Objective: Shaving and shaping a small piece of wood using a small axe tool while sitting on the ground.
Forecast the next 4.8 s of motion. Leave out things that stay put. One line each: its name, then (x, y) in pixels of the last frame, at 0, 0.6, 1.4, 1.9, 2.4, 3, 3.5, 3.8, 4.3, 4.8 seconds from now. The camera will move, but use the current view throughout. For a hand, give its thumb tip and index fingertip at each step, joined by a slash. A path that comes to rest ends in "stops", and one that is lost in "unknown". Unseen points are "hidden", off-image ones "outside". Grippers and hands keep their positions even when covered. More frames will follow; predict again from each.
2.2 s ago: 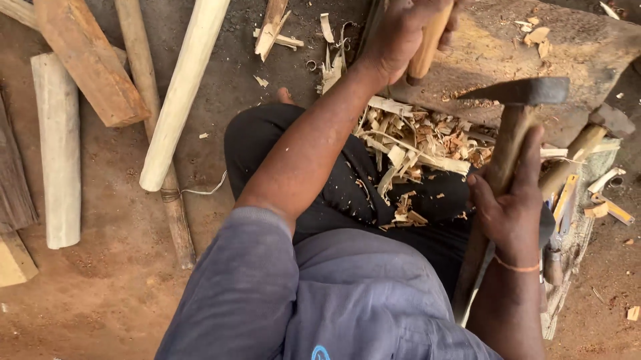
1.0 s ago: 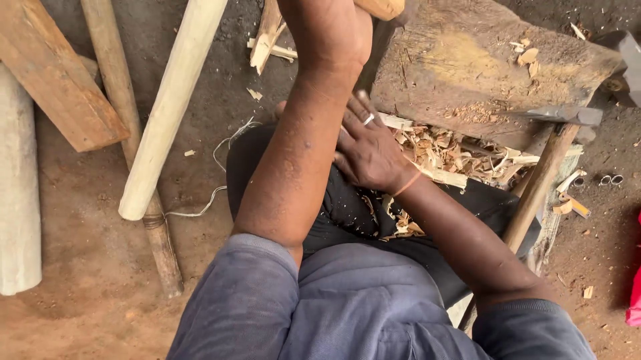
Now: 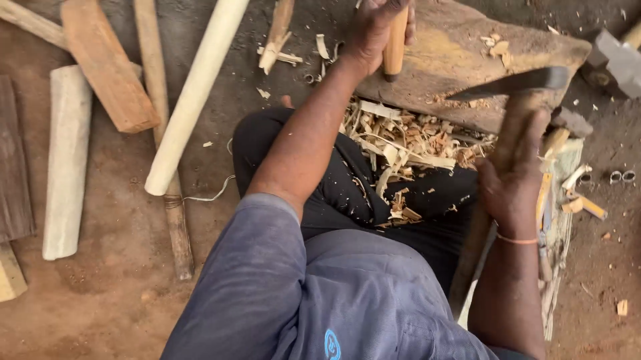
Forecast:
small adze with wooden handle: (509, 145) (469, 129) (446, 126) (466, 119) (469, 123) (434, 127) (453, 117) (438, 123) (453, 119) (446, 140)
small round wooden peg: (396, 42) (396, 50) (393, 55) (398, 55) (393, 58) (393, 54) (400, 54) stops
left hand: (402, 2)/outside (420, 22)/(418, 23) (420, 29)/(414, 37) (420, 29)/(416, 31) (419, 26)/(415, 34) (419, 26)/(414, 33) (428, 27)/(423, 28) (428, 24)/(425, 25) (429, 26)/(423, 24) (420, 9)/(422, 26)
right hand: (481, 162)/(539, 116) (451, 154)/(485, 85) (447, 150)/(488, 82) (441, 150)/(480, 82) (440, 148)/(485, 81) (418, 149)/(440, 85) (430, 145)/(465, 75) (421, 144)/(447, 75) (430, 144)/(461, 78) (433, 159)/(455, 100)

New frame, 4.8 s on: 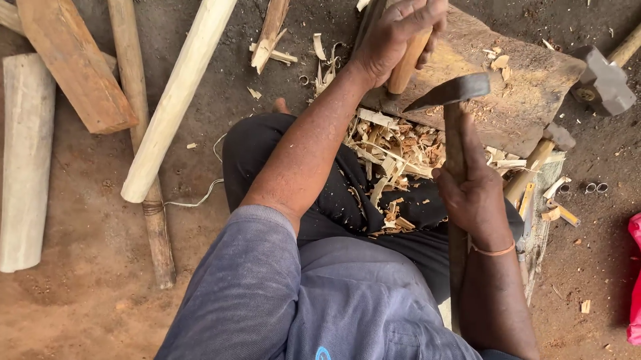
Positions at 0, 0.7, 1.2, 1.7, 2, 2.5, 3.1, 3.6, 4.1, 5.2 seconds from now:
small adze with wooden handle: (456, 155) (490, 146) (501, 142) (464, 141) (478, 150) (474, 144) (451, 167) (469, 150) (452, 144) (458, 151)
left hand: (439, 15)/(437, 31) (448, 35)/(438, 38) (445, 35)/(437, 49) (444, 32)/(437, 42) (445, 31)/(440, 33) (447, 40)/(434, 41) (429, 19)/(431, 24) (441, 41)/(429, 46) (451, 35)/(434, 31) (439, 29)/(428, 37)
right hand: (441, 174)/(470, 117) (457, 169)/(520, 103) (467, 167)/(536, 104) (448, 167)/(492, 105) (451, 172)/(500, 111) (449, 170)/(495, 108) (435, 179)/(468, 126) (444, 172)/(490, 112) (434, 162)/(471, 98) (442, 168)/(476, 109)

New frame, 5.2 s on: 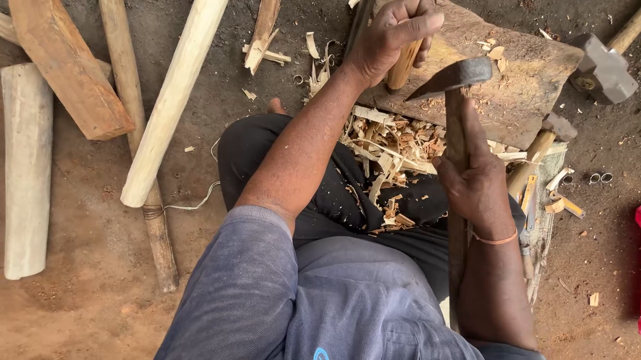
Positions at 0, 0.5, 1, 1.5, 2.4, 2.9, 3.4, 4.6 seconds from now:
small adze with wooden handle: (457, 145) (445, 139) (483, 129) (519, 139) (459, 152) (481, 143) (507, 146) (455, 144)
left hand: (436, 21)/(425, 30) (441, 24)/(430, 30) (445, 29)/(439, 35) (443, 28)/(435, 34) outside/(431, 33) (433, 23)/(424, 36) (435, 19)/(423, 44) (429, 20)/(425, 37)
right hand: (441, 163)/(474, 101) (433, 159)/(465, 95) (459, 157)/(514, 89) (477, 162)/(560, 102) (447, 165)/(482, 109) (458, 166)/(507, 100) (467, 168)/(541, 107) (435, 161)/(473, 94)

